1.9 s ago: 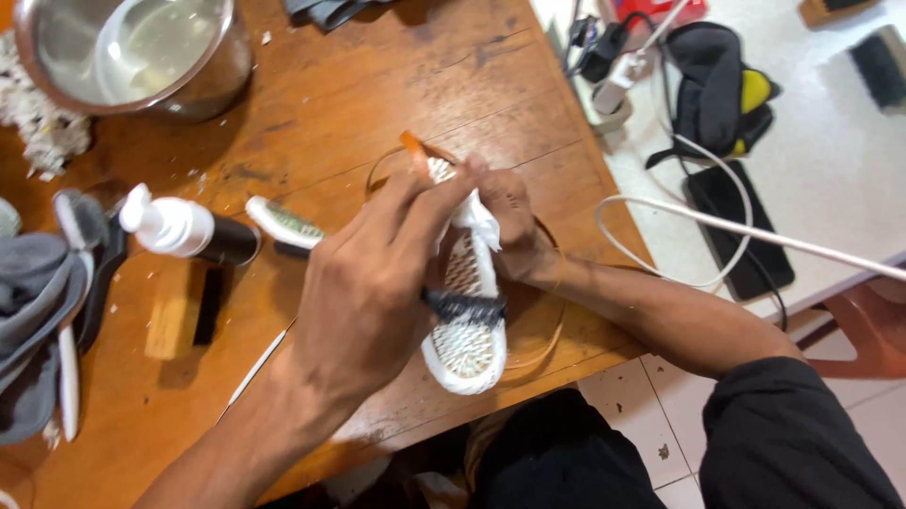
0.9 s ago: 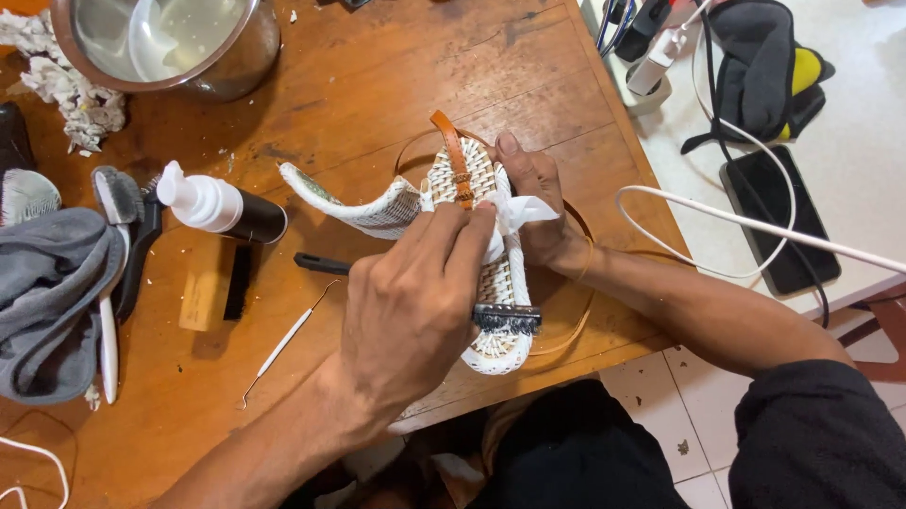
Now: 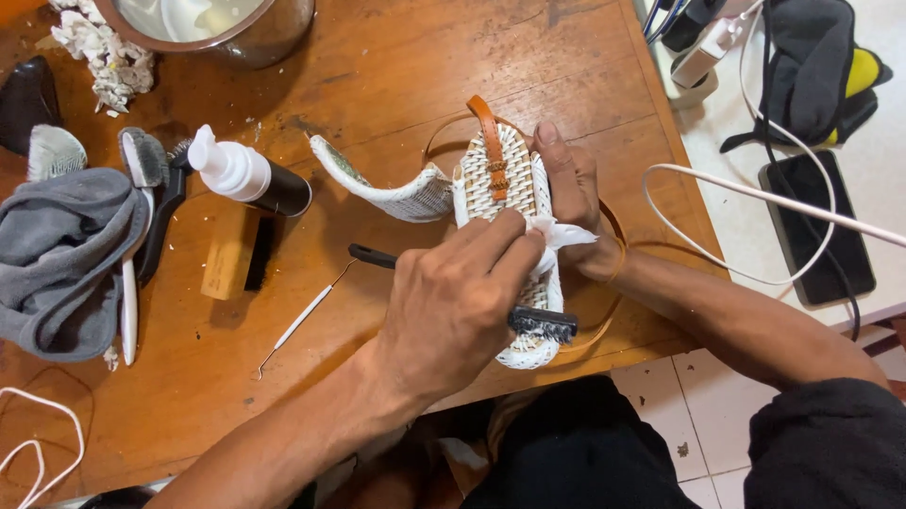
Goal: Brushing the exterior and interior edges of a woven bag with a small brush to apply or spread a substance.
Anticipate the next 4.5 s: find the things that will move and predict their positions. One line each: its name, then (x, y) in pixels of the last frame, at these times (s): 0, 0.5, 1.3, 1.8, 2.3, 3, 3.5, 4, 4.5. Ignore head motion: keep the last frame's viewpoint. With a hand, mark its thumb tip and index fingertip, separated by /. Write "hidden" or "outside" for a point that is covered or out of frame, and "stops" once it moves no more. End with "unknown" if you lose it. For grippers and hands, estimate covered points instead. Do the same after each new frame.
small black brush: (510, 314) (506, 338) (495, 342) (452, 348) (455, 354) (437, 347) (441, 346) (440, 333) (437, 318)
crumpled white tissue: (553, 238) (548, 269) (549, 297) (533, 297) (557, 312) (537, 316) (532, 298) (529, 289) (492, 257)
left hand: (506, 248)/(523, 248) (486, 285)/(513, 292) (505, 316)/(514, 296) (514, 302)/(505, 304) (506, 314)/(518, 317) (488, 321)/(493, 332) (502, 297)/(498, 321) (522, 290)/(501, 300) (501, 274)/(482, 253)
right hand: (545, 126)/(535, 188) (540, 132)/(512, 190) (528, 127)/(527, 192) (508, 145)/(524, 191) (547, 122)/(538, 189) (545, 122)/(542, 181) (541, 124)/(529, 188) (537, 124)/(528, 184) (532, 131)/(521, 190)

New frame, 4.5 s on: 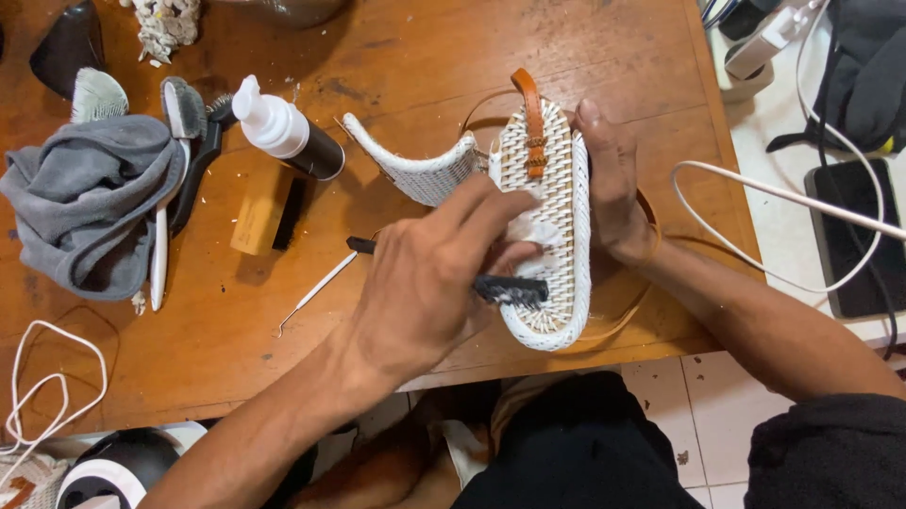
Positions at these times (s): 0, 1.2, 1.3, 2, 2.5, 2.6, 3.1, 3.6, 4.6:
white woven bag with tan strap: (544, 226) (540, 236) (538, 245) (537, 243) stops
small black brush: (474, 283) (450, 205) (450, 213) (454, 263) (463, 281) (471, 283) (469, 283) (464, 291) (474, 306)
crumpled white tissue: (537, 226) (509, 144) (518, 157) (530, 208) (560, 240) (569, 246) (563, 239) (557, 260) (575, 292)
left hand: (543, 245)/(526, 221) (509, 140)/(481, 149) (524, 160)/(501, 160) (466, 234)/(495, 223) (513, 252)/(536, 243) (521, 246)/(537, 245) (547, 246)/(540, 236) (545, 256)/(533, 248) (533, 293)/(544, 288)
right hand: (590, 100)/(569, 164) (586, 114)/(557, 182) (581, 121)/(542, 178) (568, 122)/(573, 183) (572, 122)/(556, 190) (573, 121)/(564, 189) (575, 121)/(545, 190) (581, 116)/(556, 187) (583, 120)/(519, 184)

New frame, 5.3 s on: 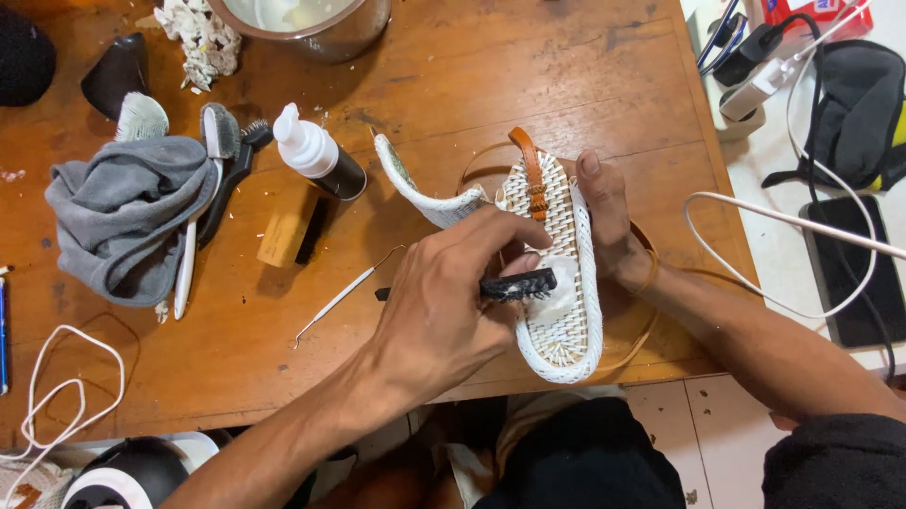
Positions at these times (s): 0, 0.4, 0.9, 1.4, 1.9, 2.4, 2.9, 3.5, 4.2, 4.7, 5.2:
white woven bag with tan strap: (552, 257) (550, 254) (549, 262) (541, 267) (543, 270) (548, 265) (541, 262) (546, 257) (544, 265) (548, 274) (546, 276)
small black brush: (484, 287) (478, 333) (480, 322) (462, 264) (478, 318) (487, 347) (485, 378) (477, 352) (479, 334) (472, 288) (481, 306)
crumpled white tissue: (555, 288) (557, 272) (557, 265) (530, 205) (550, 266) (572, 318) (573, 347) (561, 314) (547, 285) (544, 239) (558, 249)
left hand: (519, 276)/(541, 250) (562, 301)/(542, 293) (545, 283)/(540, 270) (510, 220)/(517, 220) (506, 276)/(533, 282) (521, 320)/(557, 323) (497, 389)/(565, 353) (510, 333)/(552, 330) (554, 318)/(542, 295) (507, 258)/(532, 243) (541, 258)/(555, 247)
right hand: (586, 156)/(558, 213) (592, 151)/(502, 197) (591, 152)/(534, 198) (579, 161)/(556, 213) (584, 162)/(525, 207) (587, 158)/(514, 197) (588, 160)/(522, 203) (592, 154)/(546, 206) (596, 165)/(571, 217) (597, 169)/(569, 221) (606, 174)/(566, 223)

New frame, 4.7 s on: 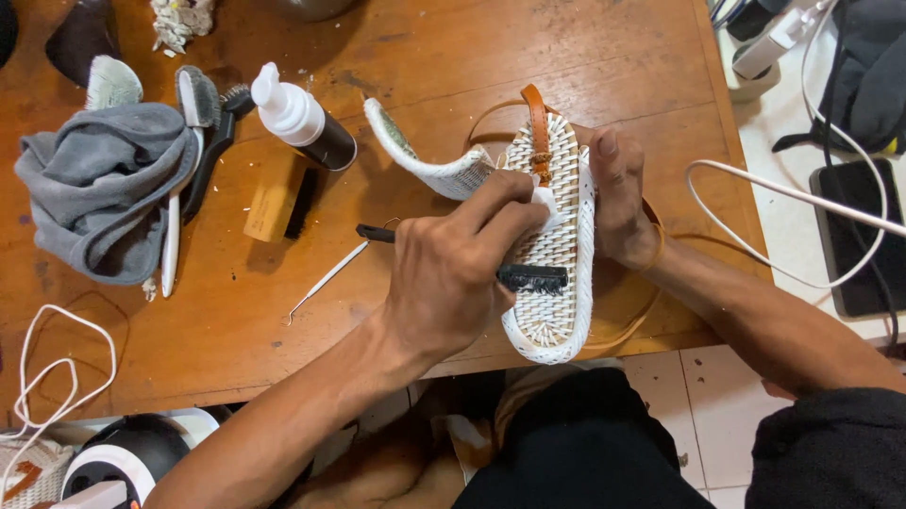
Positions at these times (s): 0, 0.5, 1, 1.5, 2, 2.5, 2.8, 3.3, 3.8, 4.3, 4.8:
white woven bag with tan strap: (548, 243) (546, 246) (552, 231) (552, 229) (546, 238) (579, 206) (591, 196) (579, 237) (579, 235) (599, 197) (572, 227)
small black brush: (467, 260) (477, 279) (492, 341) (485, 349) (463, 364) (358, 275) (365, 273) (420, 247) (441, 187) (420, 248) (427, 157)
crumpled white tissue: (544, 206) (560, 216) (562, 288) (579, 317) (555, 313) (426, 232) hidden hidden hidden (416, 220) (416, 220)
left hand: (504, 227)/(531, 211) (541, 227)/(556, 214) (561, 297)/(562, 308) (559, 327)/(566, 321) (532, 338)/(546, 320) (388, 261)/(414, 237) (435, 240)/(424, 219) (486, 219)/(478, 146) (432, 210)/(456, 187) (416, 257)/(455, 192) (431, 183)/(397, 41)
right hand: (603, 127)/(570, 186) (613, 132)/(567, 188) (615, 119)/(582, 181) (620, 117)/(565, 174) (625, 127)/(527, 163) (698, 98)/(573, 140) (704, 66)/(638, 145) (671, 106)/(586, 171) (610, 118)/(634, 181) (675, 83)/(687, 159) (558, 132)/(610, 177)

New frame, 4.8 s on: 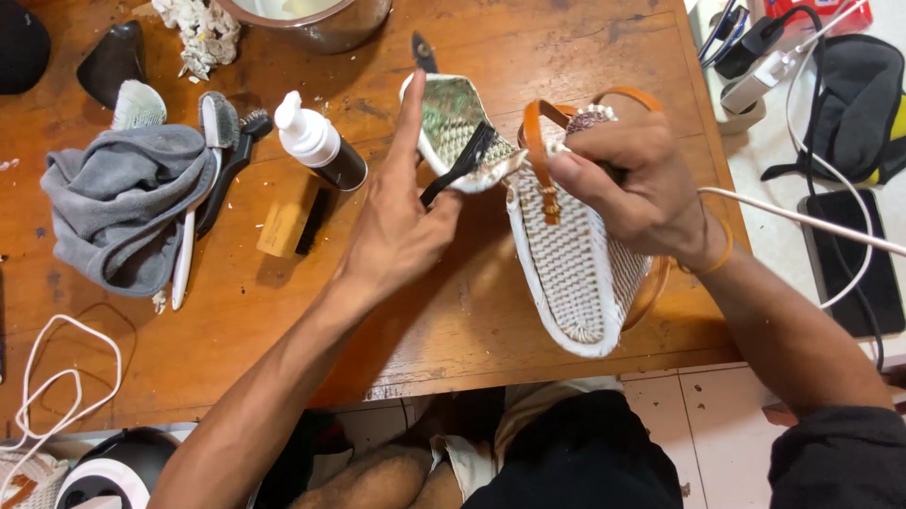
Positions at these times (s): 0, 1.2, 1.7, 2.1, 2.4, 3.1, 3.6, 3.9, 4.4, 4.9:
small black brush: (439, 181) (338, 181) (435, 319) (444, 322) (452, 318) (471, 384) (483, 405) (453, 348) (344, 165) (264, 108)
black foam bottle with white pump: (320, 144) (332, 139) (461, 277) (463, 279) (470, 280) (491, 339) (507, 363) (467, 302) (337, 143) (348, 161)
left hand: (441, 205)/(416, 78) (364, 153)/(316, 107) (490, 296)/(489, 223) (489, 291)/(491, 233) (489, 284)/(499, 229) (502, 359)/(530, 298) (518, 378)/(545, 323) (489, 300)/(481, 250) (369, 151)/(319, 108) (301, 69)/(268, 64)
right hand: (560, 161)/(608, 203) (538, 156)/(538, 183) (534, 159)/(540, 186) (541, 156)/(554, 191) (545, 156)/(546, 186) (549, 151)/(564, 189) (553, 149)/(578, 191) (552, 149)/(579, 193) (566, 151)/(543, 170) (563, 154)/(543, 163)

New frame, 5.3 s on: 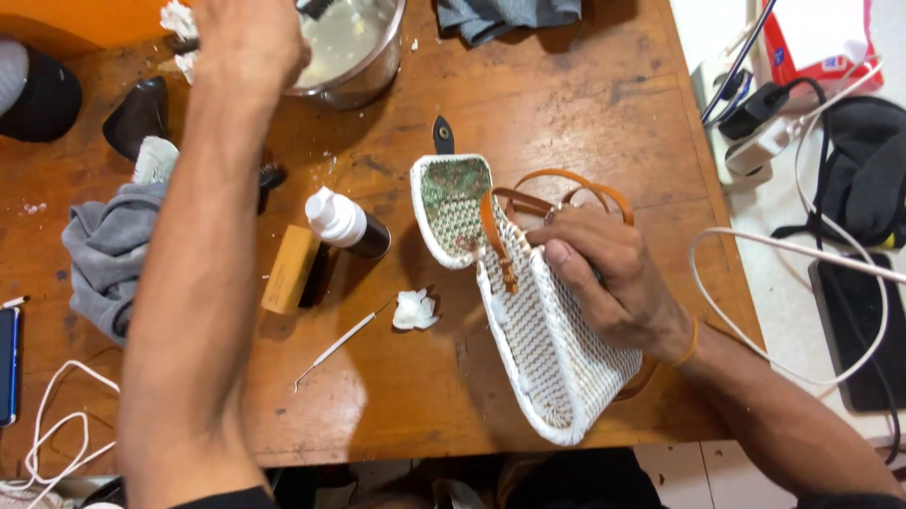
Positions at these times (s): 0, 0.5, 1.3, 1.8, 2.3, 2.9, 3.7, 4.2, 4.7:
small black brush: (307, 10) (310, 20) (300, 86) (259, 63) (255, 104) (264, 84) (454, 298) (438, 263) (440, 235)
left hand: (300, 47)/(294, 33) (280, 34)/(297, 9) (261, 127)/(279, 82) (261, 118)/(271, 76) (238, 145)/(252, 111) (257, 144)/(244, 83) (480, 300)/(458, 288) (496, 303)/(482, 287) (506, 293)/(499, 291)
right hand: (555, 249)/(524, 239) (552, 248)/(530, 244) (559, 239)/(532, 245) (553, 241)/(533, 250) (557, 239)/(539, 258) (554, 238)/(554, 266) (540, 267)/(531, 255) (540, 271)/(528, 248) (541, 280)/(526, 260)

